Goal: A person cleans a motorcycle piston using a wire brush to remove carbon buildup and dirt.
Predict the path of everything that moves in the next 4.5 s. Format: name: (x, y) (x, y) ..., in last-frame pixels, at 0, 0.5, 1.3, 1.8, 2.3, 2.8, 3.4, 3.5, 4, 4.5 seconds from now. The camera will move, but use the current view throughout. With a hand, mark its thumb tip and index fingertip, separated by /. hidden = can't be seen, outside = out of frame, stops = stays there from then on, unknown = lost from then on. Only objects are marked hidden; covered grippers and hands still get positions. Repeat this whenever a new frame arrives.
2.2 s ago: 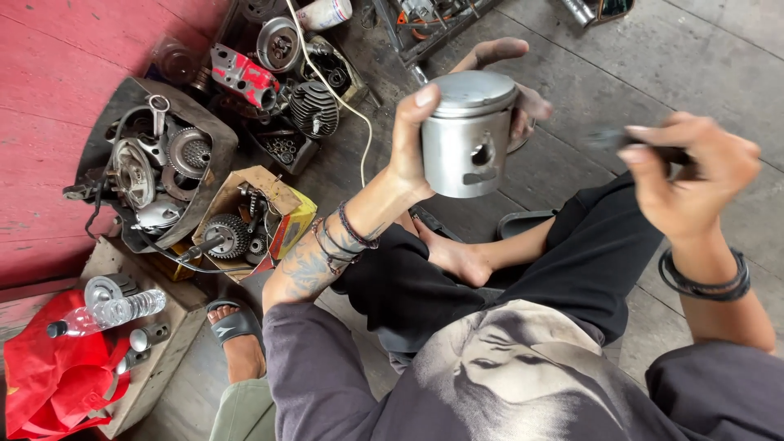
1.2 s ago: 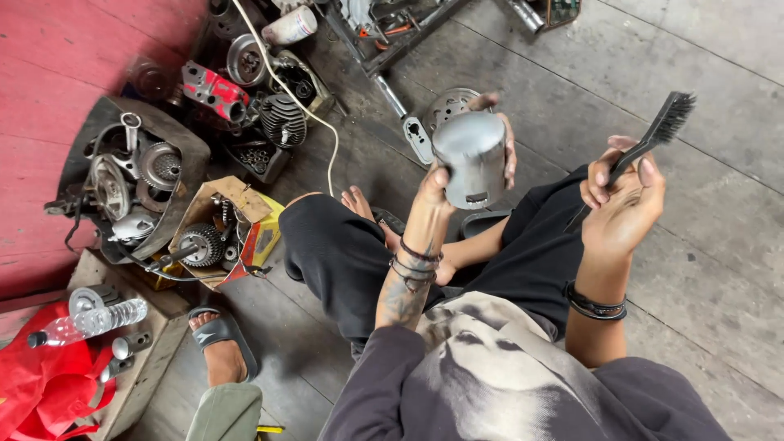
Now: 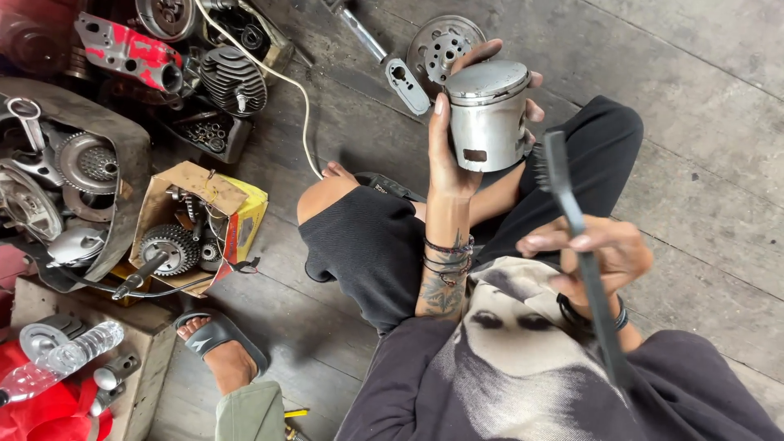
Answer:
silver motorcycle piston: (488, 115) (486, 123) (491, 151) (489, 155) (489, 152) (481, 165) (490, 160) (492, 163) (490, 162) (498, 154)
black-handled wire brush: (586, 257) (675, 144) (620, 182) (610, 202) (608, 180) (604, 178) (603, 180) (607, 174) (615, 171) (646, 151)
left hand: (445, 95)/(492, 43) (450, 111)/(484, 62) (468, 141)/(505, 101) (462, 146)/(501, 108) (451, 142)/(503, 115) (440, 157)/(494, 123) (478, 161)/(503, 118) (475, 159)/(501, 121) (472, 161)/(496, 120) (482, 150)/(506, 114)
right hand: (550, 279)/(581, 240) (769, 165)/(729, 129) (678, 184)/(655, 174) (629, 204)/(626, 217) (647, 177)/(687, 136) (632, 166)/(664, 128) (649, 164)/(671, 131) (665, 157)/(656, 148) (673, 155)/(669, 151) (657, 139)/(702, 110)

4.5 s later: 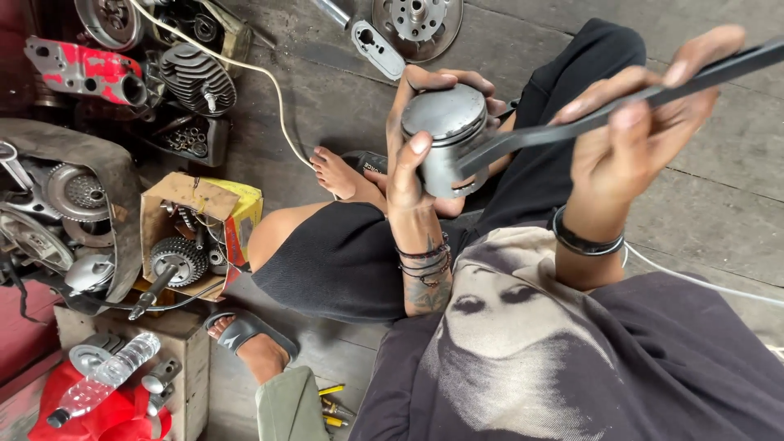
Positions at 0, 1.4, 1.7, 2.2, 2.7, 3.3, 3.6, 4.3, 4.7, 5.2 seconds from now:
black-handled wire brush: (619, 110) (617, 104) (605, 108) (580, 139) (607, 128) (621, 110) (615, 107) (634, 95) (596, 135) (599, 106)
left hand: (425, 139)/(451, 87) (415, 125)/(448, 89) (412, 128)/(453, 90) (412, 120)/(453, 85) (426, 116)/(462, 82) (421, 113)/(464, 84) (411, 114)/(459, 83) (410, 119)/(461, 101) (399, 117)/(458, 105) (402, 106)/(461, 98)
right hand: (631, 92)/(683, 51) (642, 88)/(681, 66) (638, 104)/(670, 83) (605, 134)/(643, 109) (637, 126)/(673, 104) (659, 101)/(690, 84) (655, 97)/(682, 75) (678, 66)/(705, 52) (624, 112)/(648, 87) (622, 88)/(650, 36)

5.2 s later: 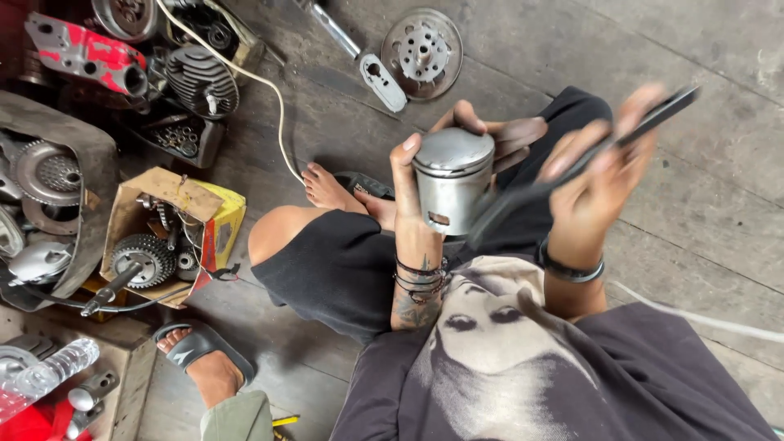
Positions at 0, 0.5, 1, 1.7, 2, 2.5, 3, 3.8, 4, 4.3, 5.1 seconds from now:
silver motorcycle piston: (453, 180) (459, 167) (453, 164) (464, 174) (468, 174) (460, 179) (473, 164) (471, 186) (478, 181) (464, 193) (466, 185)
black-handled wire brush: (583, 160) (612, 125) (576, 162) (605, 142) (612, 151) (630, 158) (633, 166) (645, 156) (619, 175) (646, 144) (627, 170)
left hand: (416, 139)/(467, 139) (421, 139)/(462, 118) (406, 141)/(451, 118) (428, 150)/(476, 125) (434, 151)/(476, 124) (417, 161)/(469, 129) (450, 173)/(455, 82) (429, 163)/(487, 128) (442, 164)/(493, 124) (409, 171)/(484, 129) (413, 160)/(473, 121)
right hand: (603, 148)/(625, 110) (638, 109)/(663, 82) (596, 148)/(620, 133) (631, 126)/(655, 108) (636, 138)/(670, 123) (649, 151)/(678, 135) (667, 153)/(691, 130) (691, 139)/(710, 118) (659, 166)/(683, 134) (679, 129)/(704, 109) (664, 148)/(685, 134)

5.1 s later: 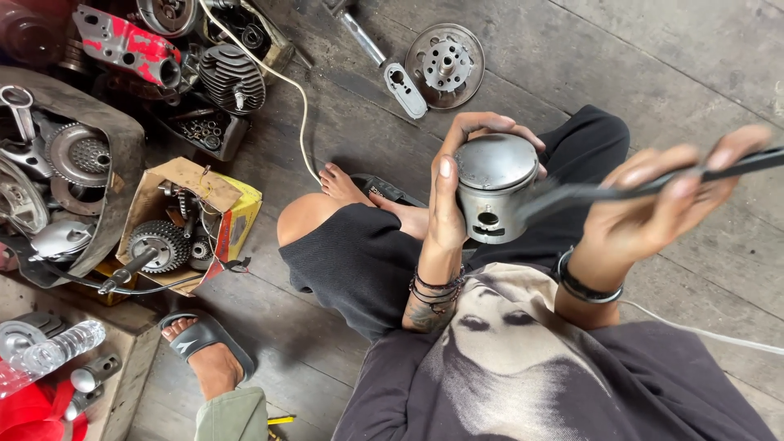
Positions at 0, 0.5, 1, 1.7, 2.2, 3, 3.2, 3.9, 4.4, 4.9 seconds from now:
silver motorcycle piston: (496, 187) (486, 182) (488, 173) (490, 173) (482, 172) (472, 169) (459, 164) (458, 142) (507, 155) (488, 161)
black-handled wire brush: (657, 185) (618, 201) (649, 157) (651, 147) (634, 153) (689, 231) (709, 242) (724, 234) (739, 226) (647, 193)
left hand: (447, 158)/(507, 126) (430, 148)/(490, 124) (437, 141)/(485, 109) (442, 148)/(481, 100) (438, 160)/(486, 101) (425, 128)/(485, 97) (412, 123)/(470, 92) (407, 98)/(464, 71) (466, 180)/(473, 76) (447, 168)/(481, 78)
right hand: (696, 165)/(718, 153) (638, 181)/(668, 170) (676, 144)/(714, 117) (683, 127)/(713, 116) (665, 138)/(695, 128) (710, 249)/(695, 252) (719, 332)/(693, 324) unknown

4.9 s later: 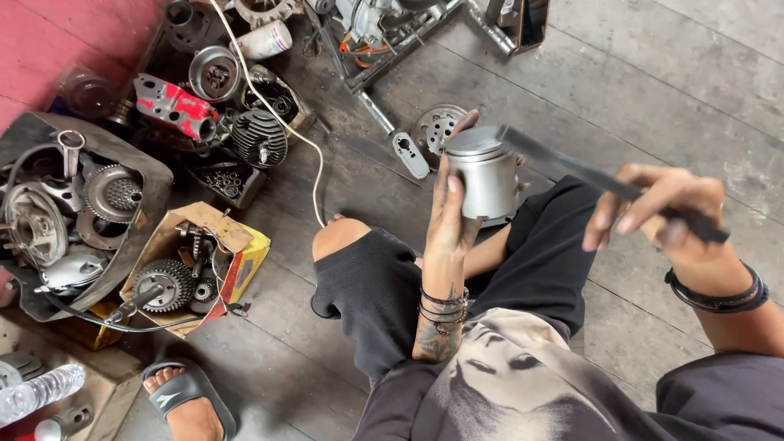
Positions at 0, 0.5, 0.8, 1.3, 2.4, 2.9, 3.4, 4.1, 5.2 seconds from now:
silver motorcycle piston: (483, 173) (484, 178) (486, 182) (480, 186) (480, 183) (486, 184) (491, 199) (491, 202) (499, 201)
black-handled wire brush: (606, 184) (582, 162) (624, 148) (605, 181) (585, 230) (591, 184) (603, 194) (595, 231) (597, 211)
left hand: (452, 172)/(473, 116) (467, 190)/(476, 126) (462, 185)/(489, 121) (472, 196)/(484, 129) (448, 172)/(480, 134) (450, 173)/(481, 132) (453, 175)/(489, 146) (456, 177)/(492, 158) (467, 182)/(501, 159)
right hand: (664, 253)/(622, 219) (607, 206)/(618, 180) (628, 172)/(624, 134) (607, 185)/(623, 170) (569, 222)/(582, 216) (595, 189)/(572, 179) (588, 197)/(582, 203) (578, 230)/(569, 231) (575, 223)/(568, 221)

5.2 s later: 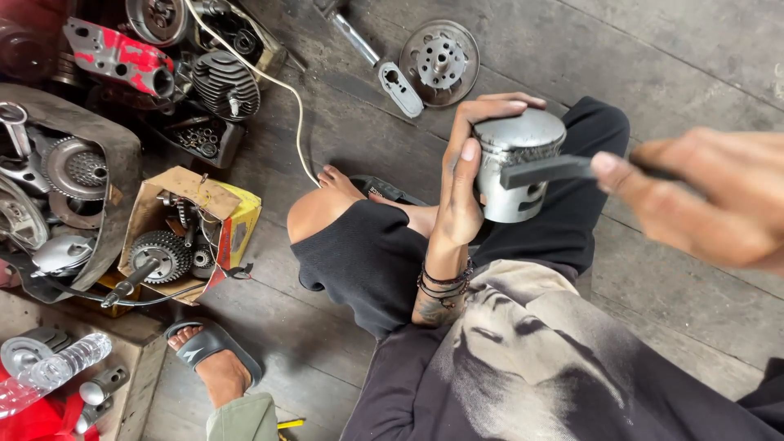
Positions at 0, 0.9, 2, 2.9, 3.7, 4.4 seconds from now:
silver motorcycle piston: (516, 165) (507, 158) (514, 166) (512, 169) (518, 171) (507, 180)
black-handled wire brush: (637, 169) (610, 201) (620, 211) (613, 225) (616, 233) (626, 217)
left hand: (476, 144)/(519, 109) (470, 149)/(495, 93) (470, 145)/(515, 102) (469, 147)/(534, 107) (481, 139)/(524, 109) (458, 132)/(528, 116)
right hand: (608, 183)/(599, 182) (612, 190)/(582, 185) (625, 217)/(600, 205) (617, 219)/(580, 216) (608, 224)/(592, 221) (618, 232)/(592, 220)

